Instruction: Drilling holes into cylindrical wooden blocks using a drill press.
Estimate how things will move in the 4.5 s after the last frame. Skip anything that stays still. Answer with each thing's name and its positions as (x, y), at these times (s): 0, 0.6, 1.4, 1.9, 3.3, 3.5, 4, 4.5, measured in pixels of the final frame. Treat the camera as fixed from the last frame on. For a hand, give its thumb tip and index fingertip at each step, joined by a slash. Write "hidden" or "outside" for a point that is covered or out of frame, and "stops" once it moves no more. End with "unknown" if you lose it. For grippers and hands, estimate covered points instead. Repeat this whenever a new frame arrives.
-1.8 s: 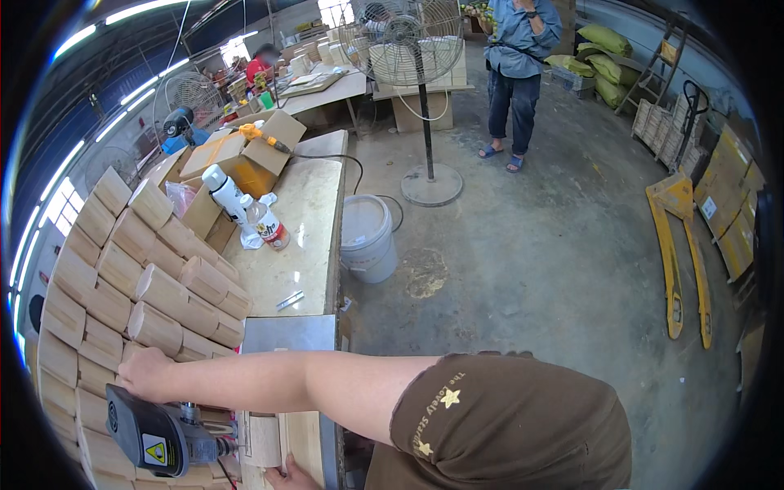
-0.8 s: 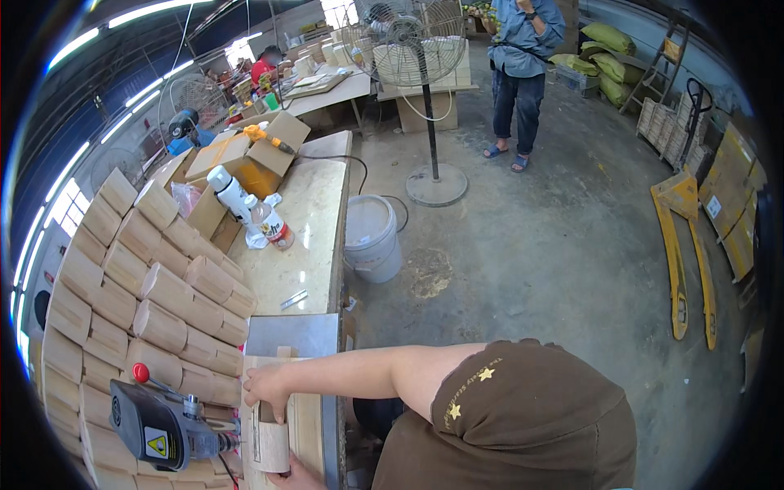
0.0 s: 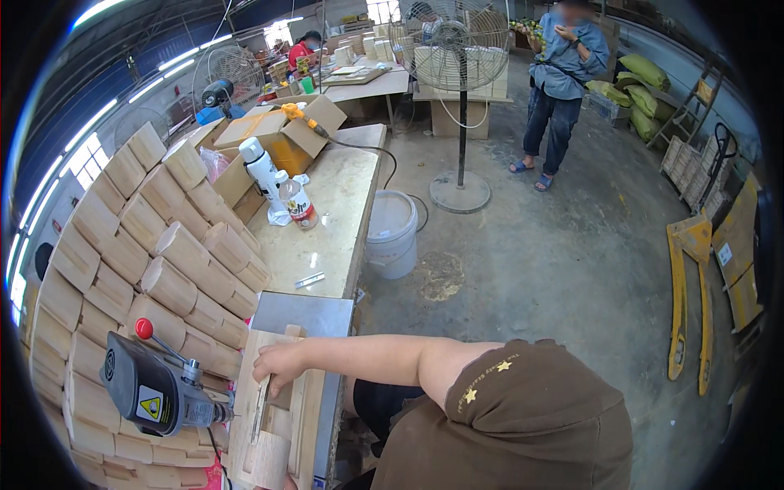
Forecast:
slotted cylindrical wooden block: (266, 461) (241, 479) hidden hidden outside stops
slotted cylindrical wooden block: hidden (157, 464) (157, 464) (157, 464) (291, 472) (298, 470) (284, 423) (262, 420)
wooden drilling jig with metal guide: (274, 410) (307, 410) (314, 404) (319, 406) (305, 420) (308, 418) (290, 408) (269, 403)
left hand: (282, 474)/(269, 485) outside unknown
right hand: (278, 395)/(265, 382) (310, 372)/(292, 364) (315, 370)/(299, 362) (323, 370)/(306, 365) (305, 390)/(286, 382) (305, 388)/(287, 381) (295, 381)/(274, 372) (251, 375)/(235, 364)

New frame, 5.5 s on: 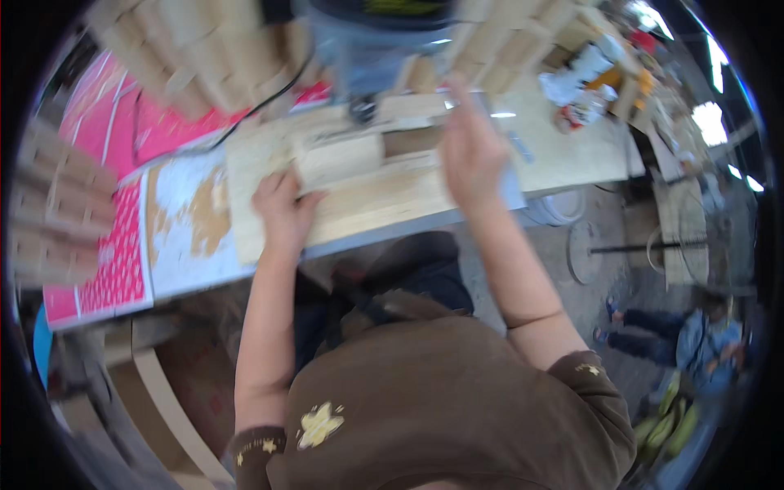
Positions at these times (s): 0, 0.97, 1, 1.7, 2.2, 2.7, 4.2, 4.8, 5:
slotted cylindrical wooden block: (339, 156) (325, 158) (324, 159) (329, 158) (340, 150) (234, 200) (338, 149) stops
wooden drilling jig with metal guide: (390, 145) (413, 127) (414, 126) (395, 135) (379, 143) (372, 168) (377, 147) (378, 154) (382, 154)
drill press lever with red knob: hidden (395, 53) (401, 62) (402, 59) outside hidden hidden (453, 56) (438, 78)
left hand: (318, 197)/(299, 171) (320, 188)/(309, 168) (320, 188)/(308, 168) (322, 190)/(311, 168) (328, 180)/(316, 163) (217, 211)/(216, 209) (321, 198)/(300, 163) stops
right hand: (441, 114)/(448, 76) (419, 41)/(421, 54) (421, 69)/(423, 78) (418, 63)/(428, 74) (393, 111)/(407, 65) (419, 152)/(422, 132) (411, 123)/(417, 89) (480, 53)/(471, 48) (431, 117)/(424, 110)

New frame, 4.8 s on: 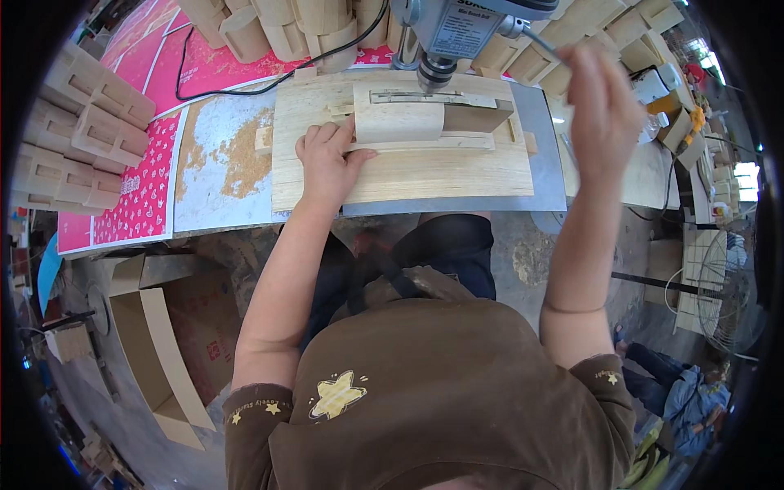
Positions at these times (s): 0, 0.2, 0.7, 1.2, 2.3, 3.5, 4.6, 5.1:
slotted cylindrical wooden block: (399, 115) (401, 115) (418, 114) (429, 117) (411, 117) (347, 162) (403, 114) (403, 114)
wooden drilling jig with metal guide: (443, 125) (447, 126) (463, 125) (472, 127) (459, 126) (427, 163) (449, 124) (449, 125)
drill press lever with red knob: (545, 45) (522, 63) (527, 61) (532, 58) hidden hidden hidden (523, 68)
left hand: (372, 155)/(358, 119) (372, 155)/(358, 119) (387, 153)/(376, 118) (395, 154)/(385, 119) (380, 148)/(371, 122) (318, 139)/(318, 163) (377, 154)/(361, 117) (377, 154)/(360, 119)
right hand: (577, 48)/(566, 42) (513, 98)/(507, 89) outside (546, 88)/(532, 87) (494, 123)/(500, 106) (479, 152)/(479, 126) outside (507, 101)/(506, 94)

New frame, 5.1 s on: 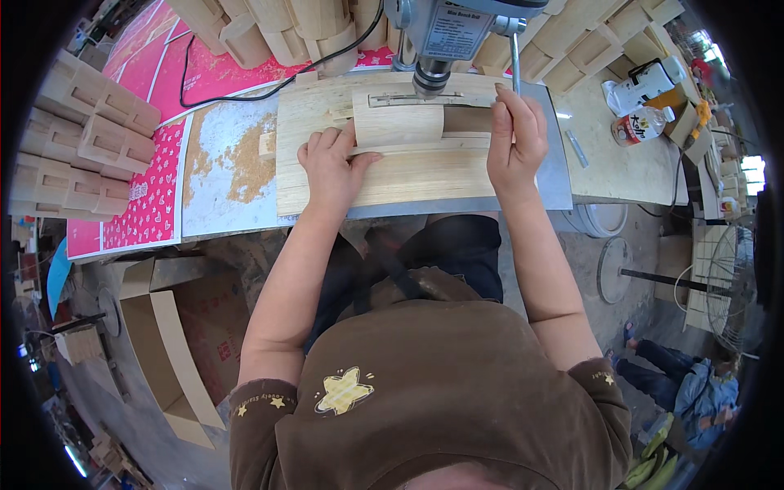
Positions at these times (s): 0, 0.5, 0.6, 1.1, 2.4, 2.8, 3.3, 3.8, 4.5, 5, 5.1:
slotted cylindrical wooden block: (398, 118) (433, 119) (431, 119) (434, 117) (183, 150) (70, 122) (80, 131) hidden hidden hidden (76, 133)
slotted cylindrical wooden block: (245, 43) (245, 43) (245, 43) (245, 43) (245, 43) (245, 43) (245, 43) hidden hidden (300, 128) (343, 144)
wooden drilling jig with metal guide: (445, 126) (475, 127) (473, 126) (474, 125) (434, 179) (432, 184) (436, 180) (407, 180) (420, 169) (423, 170) (446, 165)
drill press lever with red knob: (516, 65) (515, 66) (514, 66) (513, 67) hidden hidden hidden outside outside hidden hidden
left hand: (375, 158)/(356, 124) (400, 155)/(385, 118) (401, 154)/(385, 120) (401, 155)/(386, 120) (161, 151)/(152, 137) (64, 124)/(52, 124) (72, 120)/(61, 120) (262, 73)/(258, 57) (275, 31)/(260, 24) (288, 162)/(285, 90) (322, 180)/(335, 105)
right hand: (498, 101)/(497, 94) outside outside (500, 106)/(499, 97) (495, 180)/(498, 160) (495, 186)/(497, 167) (498, 197)/(501, 178) (477, 197)/(481, 170) (461, 180)/(468, 154) (481, 184)/(486, 160) (493, 177)/(495, 156)

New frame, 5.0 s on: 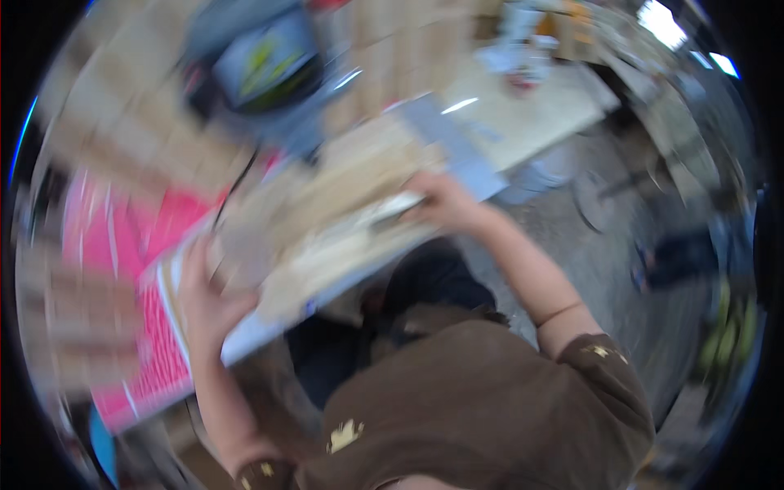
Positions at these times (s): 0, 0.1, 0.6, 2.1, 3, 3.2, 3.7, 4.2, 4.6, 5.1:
slotted cylindrical wooden block: (241, 256) (278, 252) (300, 270) (316, 205) (294, 223) (294, 222) (335, 195) (334, 197) (320, 204) (298, 217)
wooden drilling jig with metal guide: (353, 236) (369, 221) (362, 233) (351, 189) (332, 197) (335, 194) (373, 173) (371, 176) (361, 177) (342, 185)
drill press lever with red knob: hidden hidden hidden hidden (344, 132) (308, 103) (361, 71) (363, 116) (315, 70) hidden
left hand: (245, 289)/(212, 234) (276, 291)/(253, 228) (301, 301)/(284, 243) (315, 250)/(284, 227) (304, 255)/(286, 246) (303, 253)/(287, 243) (332, 235)/(303, 217) (333, 237)/(303, 218) (324, 237)/(302, 220) (301, 247)/(286, 231)
right hand: (406, 219)/(398, 197) (412, 208)/(404, 190) (400, 213)/(390, 195) outside (361, 162)/(360, 153) (331, 71)/(341, 75) (356, 42)/(355, 54) (369, 157)/(366, 152) outside/(312, 6) (354, 176)/(349, 164)

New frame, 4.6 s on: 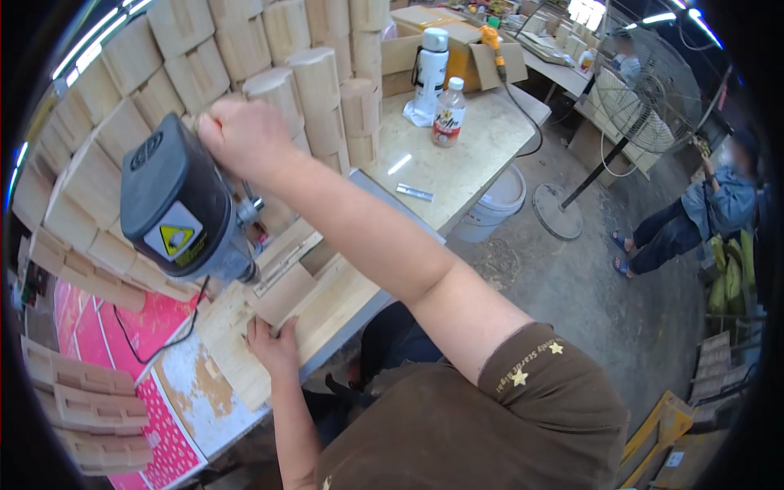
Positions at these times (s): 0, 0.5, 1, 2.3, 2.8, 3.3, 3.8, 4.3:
slotted cylindrical wooden block: (282, 292) (267, 307) (246, 375) (273, 357) (288, 295) (272, 297) stops
wooden drilling jig with metal guide: (311, 262) (294, 275) (296, 322) (319, 306) (314, 276) (301, 276) stops
drill press lever with red knob: (243, 181) hidden hidden hidden hidden hidden (265, 187) (284, 222)
left hand: (290, 322)/(267, 311) (271, 334)/(255, 322) (223, 382)/(220, 377) (241, 352)/(253, 358) (306, 336)/(267, 321) (282, 336)/(250, 319) stops
right hand: (202, 120)/(219, 131) (302, 266)/(296, 255) (313, 298)/(307, 282) (332, 275)/(321, 258) (324, 261)/(310, 242) (288, 204)/(282, 174) (260, 163)/(268, 152) (296, 246)/(292, 244)

